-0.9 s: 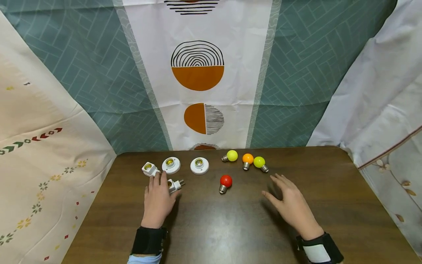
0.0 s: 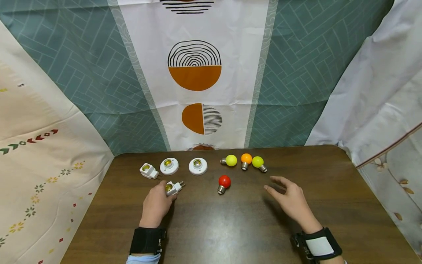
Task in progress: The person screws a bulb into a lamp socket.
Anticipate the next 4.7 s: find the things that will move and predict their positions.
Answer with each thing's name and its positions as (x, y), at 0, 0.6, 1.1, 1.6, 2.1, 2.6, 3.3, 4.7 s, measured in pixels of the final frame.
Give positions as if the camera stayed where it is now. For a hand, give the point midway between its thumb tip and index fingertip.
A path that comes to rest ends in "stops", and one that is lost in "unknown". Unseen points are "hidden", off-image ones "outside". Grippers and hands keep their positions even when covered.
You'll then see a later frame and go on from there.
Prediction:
white plug-in lamp socket: (172, 188) (191, 188) (214, 192) (223, 196) (225, 197) (226, 200) (230, 201) (228, 203)
yellow-green light bulb: (258, 163) (258, 163) (258, 163) (255, 164) (261, 169) (262, 171) (256, 172) (234, 195)
left hand: (169, 191) (189, 190) (216, 195) (224, 199) (226, 199) (227, 200) (230, 204) (233, 201)
right hand: (266, 182) (265, 180) (262, 167) (251, 165) (257, 169) (259, 169) (250, 172) (229, 195)

